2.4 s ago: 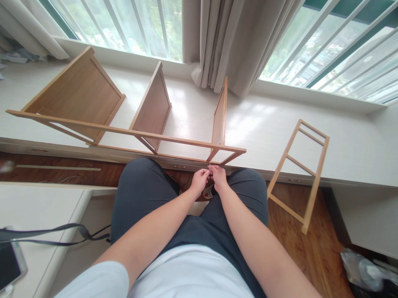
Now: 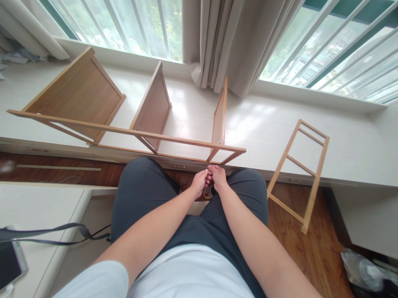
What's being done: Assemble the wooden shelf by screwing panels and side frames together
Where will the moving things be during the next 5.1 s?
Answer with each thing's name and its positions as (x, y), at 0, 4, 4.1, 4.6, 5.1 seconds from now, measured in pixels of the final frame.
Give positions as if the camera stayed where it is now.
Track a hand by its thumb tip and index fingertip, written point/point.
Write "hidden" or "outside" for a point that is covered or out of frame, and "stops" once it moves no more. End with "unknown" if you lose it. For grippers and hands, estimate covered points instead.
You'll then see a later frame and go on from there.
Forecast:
small packet of screws: (208, 171) (208, 172) (209, 171) (216, 163) (217, 158)
left hand: (209, 169)/(211, 174) (211, 172)/(210, 180) (212, 171)/(212, 179) (217, 165)/(217, 177) (219, 162)/(218, 174)
right hand: (209, 166)/(208, 167) (208, 167)/(207, 170) (210, 165)/(208, 167) (219, 157)/(217, 163) (219, 154)/(217, 160)

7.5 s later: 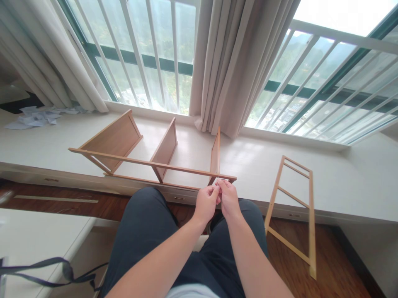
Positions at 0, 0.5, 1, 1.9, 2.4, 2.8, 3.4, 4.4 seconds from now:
wooden shelf with three panels: (160, 156) (160, 156) (160, 156) (160, 156) (160, 156) (162, 155) (164, 155) (188, 153)
small packet of screws: (218, 185) (217, 185) (218, 185) (218, 185) (220, 189) (231, 202) (228, 203) (225, 203)
left hand: (220, 186)/(219, 200) (219, 188)/(217, 201) (219, 187)/(219, 198) (221, 187)/(220, 202) (222, 197)/(222, 200) (201, 170)/(202, 166) (199, 173)/(195, 182) (190, 177)/(192, 174)
right hand: (217, 179)/(217, 185) (217, 180)/(215, 186) (218, 179)/(216, 185) (219, 179)/(217, 185) (220, 181)/(219, 188) (234, 196)/(232, 201) (227, 197)/(226, 202) (225, 195)/(223, 200)

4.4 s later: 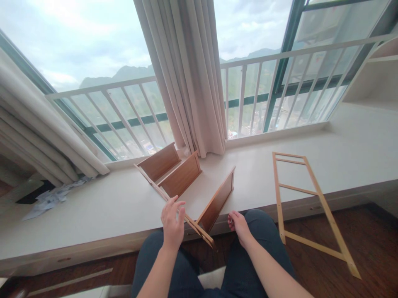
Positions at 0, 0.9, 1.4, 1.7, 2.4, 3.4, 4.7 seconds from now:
wooden shelf with three panels: (181, 185) (182, 187) (184, 190) (182, 194) (182, 196) (187, 183) (173, 183)
small packet of screws: (231, 221) (233, 220) (242, 210) (241, 215) (245, 224) hidden hidden
left hand: (183, 208)/(186, 204) (194, 254)/(200, 249) (179, 269)/(186, 266) (178, 288)/(186, 282) (173, 291)/outside (144, 236)/(150, 223) (165, 243)/(163, 239)
right hand: (228, 213)/(228, 219) (230, 212)/(230, 217) (243, 204)/(241, 204) (242, 206)/(240, 208) (245, 211)/(243, 215) (226, 215)/(225, 218) (295, 238)/(297, 249)

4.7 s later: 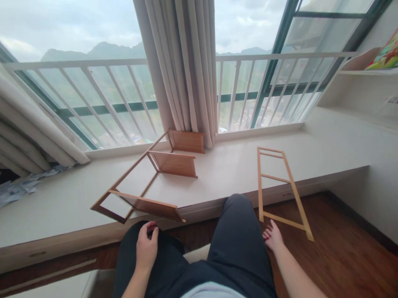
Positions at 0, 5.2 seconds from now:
ladder-like wooden side frame: (276, 180) (185, 176)
right hand: (270, 218)/(271, 226) (188, 156)/(188, 160)

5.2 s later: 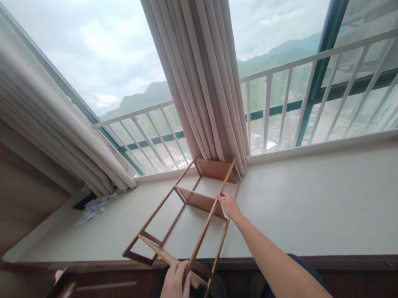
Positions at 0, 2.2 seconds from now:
ladder-like wooden side frame: (215, 223) (225, 222)
right hand: (218, 194)/(218, 196) (280, 265)/(279, 269)

